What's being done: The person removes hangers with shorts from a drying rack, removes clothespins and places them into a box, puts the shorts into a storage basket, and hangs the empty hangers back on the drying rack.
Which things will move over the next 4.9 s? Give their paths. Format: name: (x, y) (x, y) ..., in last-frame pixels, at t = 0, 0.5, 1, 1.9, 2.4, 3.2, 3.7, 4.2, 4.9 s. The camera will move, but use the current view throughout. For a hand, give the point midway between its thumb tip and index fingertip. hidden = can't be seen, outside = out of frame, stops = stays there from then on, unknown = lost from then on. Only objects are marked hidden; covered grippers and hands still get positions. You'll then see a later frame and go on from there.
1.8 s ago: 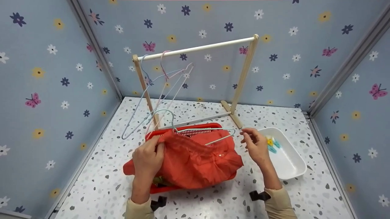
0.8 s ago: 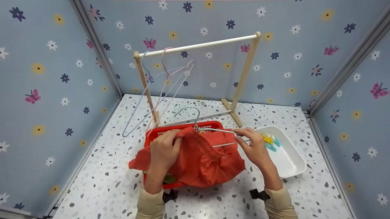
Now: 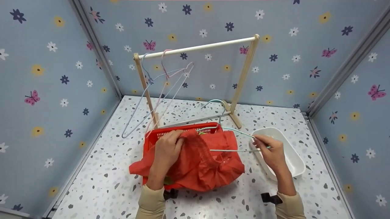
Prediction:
mint green wire hanger: (219, 136) (235, 137) (244, 136) (250, 129) (250, 121) (245, 112) (232, 97) (221, 82) (209, 80)
left hand: (181, 131) (180, 130) (177, 130) (180, 139) (165, 131) (128, 81) (141, 73) stops
right hand: (250, 136) (263, 138) (275, 142) (279, 147) (273, 145) (262, 137) (247, 122) (232, 100) (218, 95)

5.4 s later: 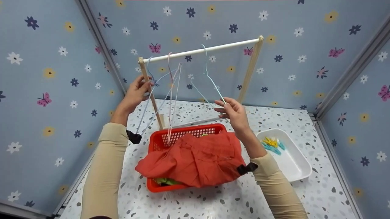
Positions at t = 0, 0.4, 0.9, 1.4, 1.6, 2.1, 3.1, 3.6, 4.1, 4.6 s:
left hand: (147, 78) (148, 78) (148, 78) (148, 79) (145, 83) (120, 102) (143, 161) (146, 164) (152, 157) (164, 160)
right hand: (218, 99) (219, 106) (224, 123) (232, 140) (235, 144) (239, 151) (235, 155) (231, 156) (222, 149) (217, 142)

